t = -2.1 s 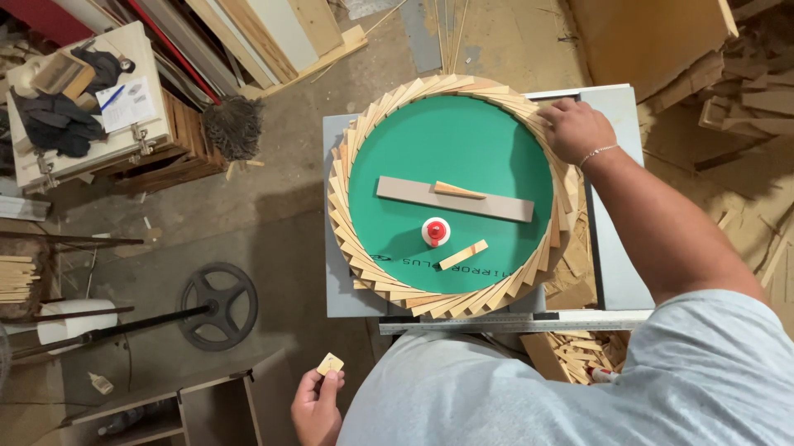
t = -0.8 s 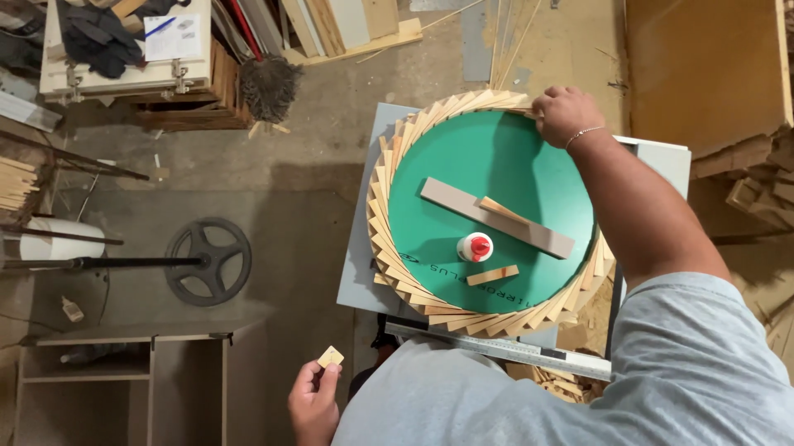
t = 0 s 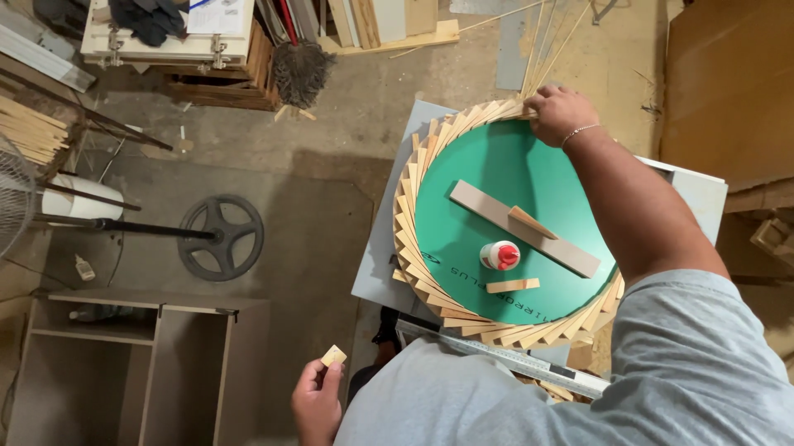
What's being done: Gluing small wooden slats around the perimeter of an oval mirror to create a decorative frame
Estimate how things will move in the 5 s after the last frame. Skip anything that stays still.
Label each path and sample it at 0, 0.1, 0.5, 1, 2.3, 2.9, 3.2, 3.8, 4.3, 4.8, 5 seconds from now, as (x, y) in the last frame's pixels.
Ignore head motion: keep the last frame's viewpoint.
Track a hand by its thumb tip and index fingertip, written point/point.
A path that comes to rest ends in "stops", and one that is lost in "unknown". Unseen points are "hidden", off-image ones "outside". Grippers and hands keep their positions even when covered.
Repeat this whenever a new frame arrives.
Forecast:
small wooden block: (334, 357) (333, 358) (332, 359) (329, 364) (329, 362) (383, 306) (388, 269) (397, 205) (403, 159) stops
left hand: (334, 366)/(336, 364) (333, 366)/(336, 365) (333, 368)/(335, 366) (331, 373)/(332, 369) (331, 372)/(333, 369) (378, 311)/(375, 302) (396, 211)/(403, 192) (403, 172)/(408, 170) (401, 155)/(419, 154) (396, 156)/(410, 158) (396, 157)/(409, 158)
right hand: (532, 117)/(523, 110) (526, 119)/(514, 106) (508, 120)/(493, 113) (481, 124)/(464, 118) (468, 143)/(447, 129) (577, 206)/(573, 200) (599, 307)/(594, 301) (483, 377)/(480, 367) (401, 282)/(407, 269) (410, 207)/(408, 188) (411, 204)/(403, 192)

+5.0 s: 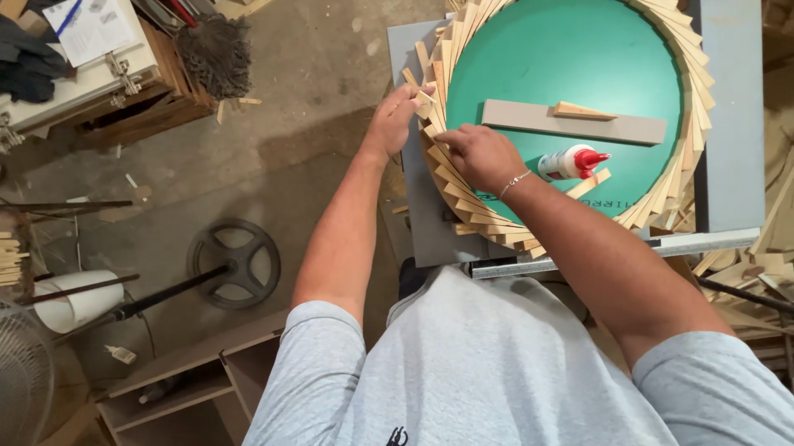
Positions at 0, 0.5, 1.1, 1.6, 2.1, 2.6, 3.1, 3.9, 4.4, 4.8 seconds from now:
right hand: (455, 147)/(439, 137) (463, 175)/(450, 172) (476, 199)/(458, 193) (497, 216)/(478, 217) (502, 280)/(494, 231) (521, 288)/(523, 242) (535, 289)/(541, 246) (534, 295)/(542, 249) (537, 295)/(546, 250) (551, 292)/(564, 253)

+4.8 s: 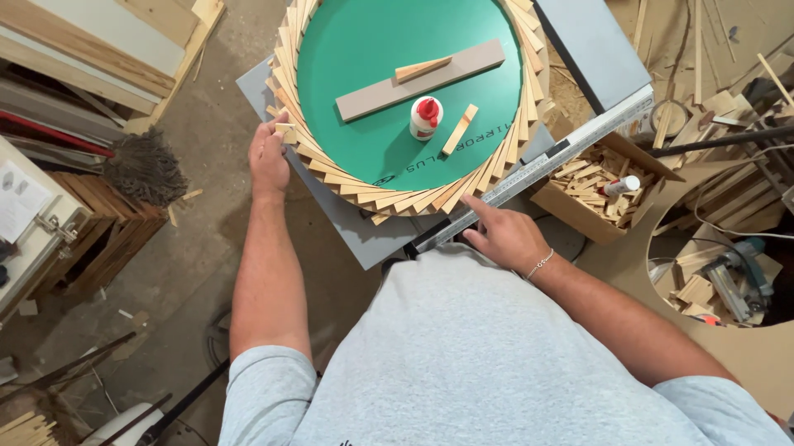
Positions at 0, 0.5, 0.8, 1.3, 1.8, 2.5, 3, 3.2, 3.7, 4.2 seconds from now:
right hand: (467, 236)/(465, 197) (481, 227)/(482, 191) (483, 229)/(483, 191) (499, 207)/(508, 168) (524, 170)/(527, 138) (541, 118)/(540, 97) (557, 87)/(540, 70) (560, 84)/(540, 72) (553, 95)/(540, 73) (551, 97)/(540, 74)

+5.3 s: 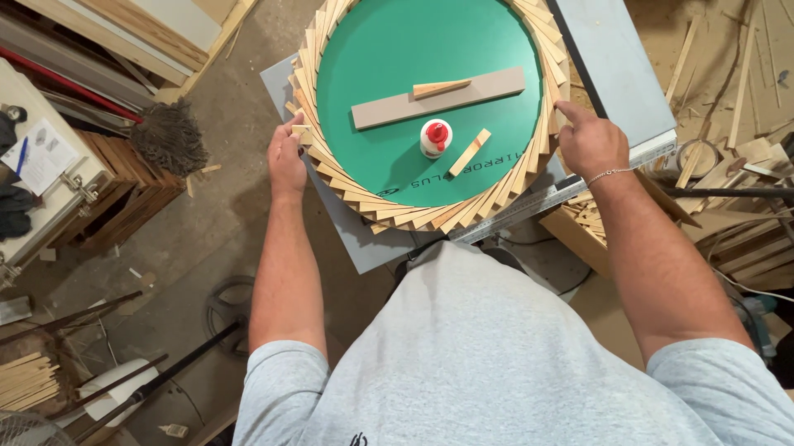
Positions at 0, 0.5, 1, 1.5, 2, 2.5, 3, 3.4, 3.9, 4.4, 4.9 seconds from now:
small wooden block: (303, 134) (304, 134) (302, 134) (347, 144) (386, 155) (405, 176) (401, 168) stops
left hand: (296, 138)/(304, 120) (296, 135)/(302, 115) (293, 136)/(303, 117) (333, 147)/(338, 143) (376, 160)/(379, 159) (386, 182)/(392, 179) (331, 147)/(331, 123) (293, 140)/(305, 121) (300, 169)/(318, 157) (321, 187)/(334, 184) (339, 204)/(354, 203)
right hand: (567, 127)/(559, 104) (570, 130)/(559, 104) (572, 132)/(561, 106) (571, 135)/(560, 107) (571, 133)/(561, 105) (531, 167)/(536, 175) (554, 227)/(560, 245) (570, 304)/(586, 323) (576, 303)/(583, 324) (575, 302)/(594, 325) (573, 297)/(589, 321)

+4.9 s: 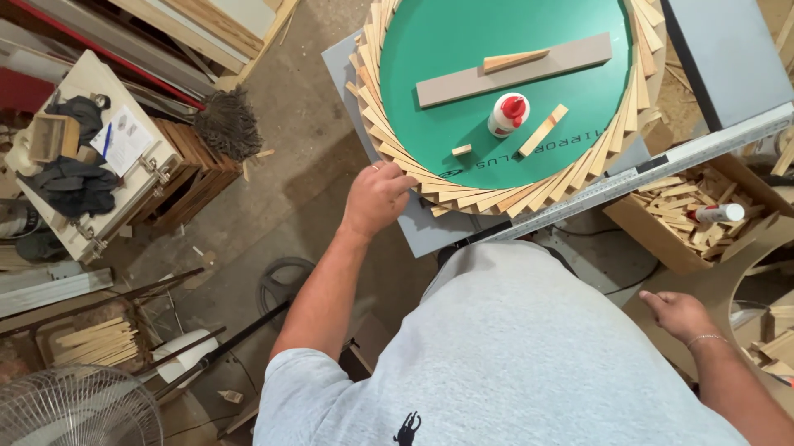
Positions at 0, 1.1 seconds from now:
left hand: (396, 187)/(411, 186) (462, 218)/(482, 209)
right hand: (641, 292)/(660, 319) (640, 300)/(643, 318)

